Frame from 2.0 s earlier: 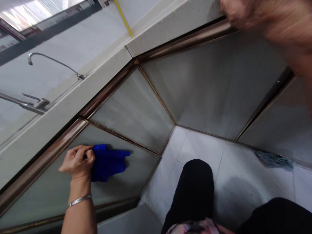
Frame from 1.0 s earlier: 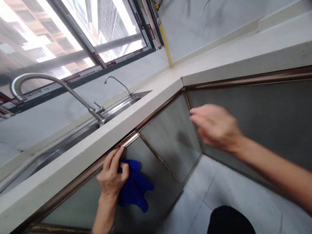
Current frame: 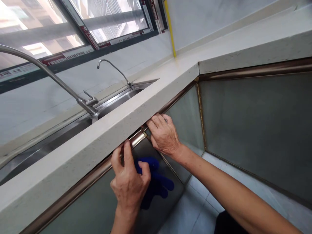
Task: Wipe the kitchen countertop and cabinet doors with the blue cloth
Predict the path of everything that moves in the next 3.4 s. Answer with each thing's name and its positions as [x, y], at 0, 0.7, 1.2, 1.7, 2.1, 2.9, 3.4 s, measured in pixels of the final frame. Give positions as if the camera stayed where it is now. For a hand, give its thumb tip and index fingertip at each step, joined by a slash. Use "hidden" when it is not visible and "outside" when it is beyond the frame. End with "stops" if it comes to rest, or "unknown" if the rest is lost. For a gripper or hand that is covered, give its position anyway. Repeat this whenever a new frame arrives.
blue cloth: [154, 182] [156, 184] [161, 194] [162, 196] [161, 184] [161, 184] [160, 180]
grey-green cabinet door with bronze trim: [115, 208] [118, 202] [115, 217] [113, 224] [114, 216] [114, 215] [114, 210]
left hand: [139, 160]/[127, 141] [139, 166]/[128, 146] [139, 169]/[129, 147] [139, 165]/[128, 145] [141, 160]/[127, 142] [140, 159]/[126, 142] [139, 158]/[126, 142]
right hand: [152, 130]/[145, 122] [154, 131]/[145, 121] [156, 132]/[145, 120] [163, 133]/[150, 120] [162, 136]/[149, 120] [162, 137]/[148, 120] [167, 141]/[159, 136]

